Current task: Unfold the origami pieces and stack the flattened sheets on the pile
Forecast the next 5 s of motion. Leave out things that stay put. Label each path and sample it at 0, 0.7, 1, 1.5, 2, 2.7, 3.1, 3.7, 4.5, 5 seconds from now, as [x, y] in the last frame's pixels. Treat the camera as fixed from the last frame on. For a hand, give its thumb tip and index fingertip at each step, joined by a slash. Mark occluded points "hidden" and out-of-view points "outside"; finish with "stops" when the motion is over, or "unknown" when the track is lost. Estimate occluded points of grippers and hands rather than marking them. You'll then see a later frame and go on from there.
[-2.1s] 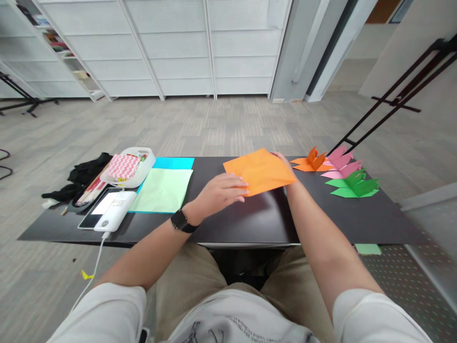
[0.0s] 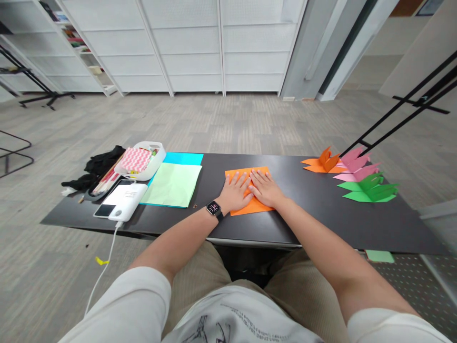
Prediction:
creased orange paper sheet: [249, 191] [252, 192] [252, 192] [252, 192] [252, 192] [252, 192] [252, 192] [254, 192] [263, 179] [194, 179]
left hand: [251, 193]/[249, 178] [253, 189]/[249, 176] [253, 191]/[248, 177] [253, 192]/[248, 177] [247, 207]/[250, 191] [248, 207]/[249, 190] [231, 192]/[225, 176] [255, 214]/[254, 208] [238, 174]/[243, 174] [169, 149]/[179, 141]
right hand: [249, 187]/[249, 175] [251, 188]/[249, 175] [264, 184]/[266, 172] [261, 194]/[260, 180] [262, 198]/[262, 180] [274, 203]/[272, 189] [274, 204]/[272, 188] [276, 202]/[272, 191] [284, 197]/[287, 178] [224, 183]/[226, 181]

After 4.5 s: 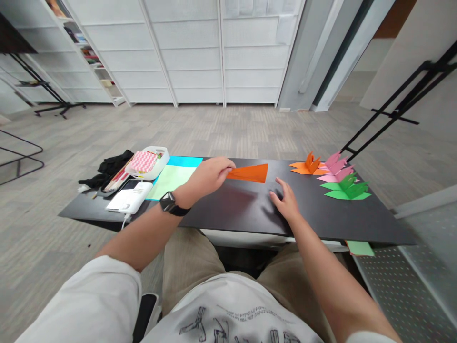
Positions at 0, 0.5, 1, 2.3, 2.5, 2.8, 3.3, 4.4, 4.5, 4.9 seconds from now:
creased orange paper sheet: [248, 173] [194, 174] [179, 178] [175, 183] stops
left hand: [228, 170]/[234, 171] [175, 149]/[183, 144] [160, 162]/[162, 156] [187, 189]/[184, 181] [187, 189]/[184, 181] [187, 188]/[183, 181] [194, 189]/[190, 182] [237, 185]/[237, 178] stops
right hand: [271, 193]/[274, 178] [219, 178]/[220, 179] unknown

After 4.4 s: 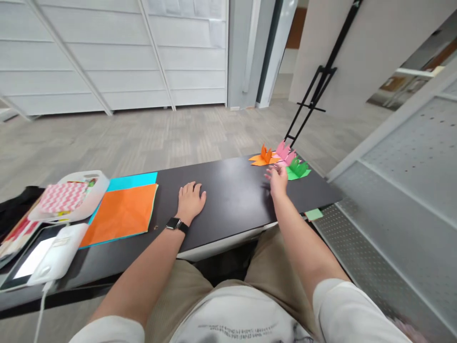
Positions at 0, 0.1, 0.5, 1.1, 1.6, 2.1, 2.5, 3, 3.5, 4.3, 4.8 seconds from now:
orange origami crane: [264, 159] [264, 159] [263, 159] [222, 169] [196, 178] [199, 180] [201, 183] [203, 186] [205, 186] [206, 175] [200, 170]
left hand: [203, 193]/[202, 185] [203, 193]/[202, 186] [203, 193]/[201, 186] [190, 179]/[191, 175] [197, 172]/[197, 176] [202, 174]/[203, 177] [205, 177]/[205, 180] [207, 178]/[205, 182] [207, 178]/[203, 183] [205, 177]/[202, 179] [199, 173]/[198, 172]
right hand: [271, 170]/[270, 164] [274, 166]/[273, 162] [264, 165]/[263, 162] [230, 165]/[227, 167] [202, 173]/[201, 177] [205, 168]/[204, 163] [207, 164]/[208, 168] [207, 168]/[209, 170] [206, 167]/[210, 171] [209, 165]/[211, 160] [202, 174]/[203, 175]

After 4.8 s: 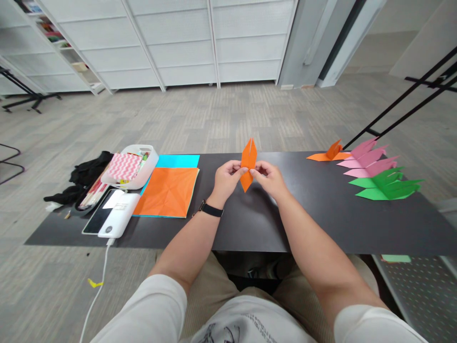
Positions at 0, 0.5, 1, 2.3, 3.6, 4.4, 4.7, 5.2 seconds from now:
orange origami crane: [248, 165] [246, 166] [249, 163] [249, 166] [247, 171] [239, 163] [233, 159] [230, 159]
left hand: [247, 168]/[245, 166] [243, 166]/[242, 162] [244, 166]/[242, 167] [248, 172]/[246, 169] [247, 169]/[248, 171] [243, 165]/[240, 163] [235, 160]/[234, 159] [231, 158]/[231, 158]

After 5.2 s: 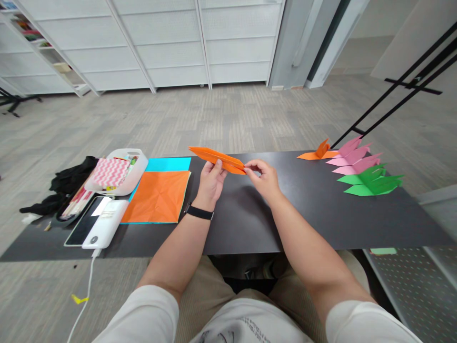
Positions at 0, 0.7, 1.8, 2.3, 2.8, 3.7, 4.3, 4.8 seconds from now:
orange origami crane: [221, 161] [233, 166] [234, 166] [236, 166] [241, 168] [246, 173] [241, 169] [241, 171]
left hand: [221, 160]/[222, 160] [239, 169]/[237, 168] [237, 170]/[236, 166] [236, 170]/[236, 165] [234, 172]/[235, 161] [239, 174]/[239, 173] [236, 173]/[237, 173] [238, 175]/[238, 177]

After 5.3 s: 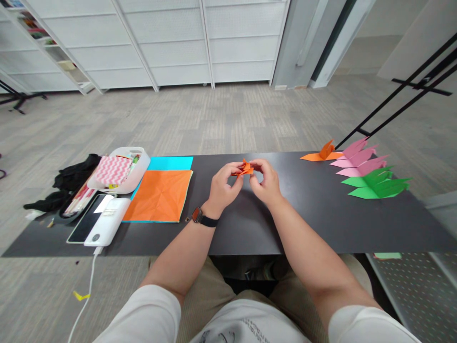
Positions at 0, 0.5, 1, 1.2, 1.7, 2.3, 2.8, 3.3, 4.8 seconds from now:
orange origami crane: [244, 169] [242, 171] [242, 169] [243, 172] [245, 171] [244, 171] [244, 169] [246, 164] [243, 159]
left hand: [242, 175]/[242, 174] [245, 178]/[244, 172] [242, 173]/[240, 172] [244, 173]/[240, 167] [240, 171]/[234, 159] [243, 175]/[239, 171] [241, 170]/[240, 168] [241, 174]/[244, 162] [240, 172]/[242, 167]

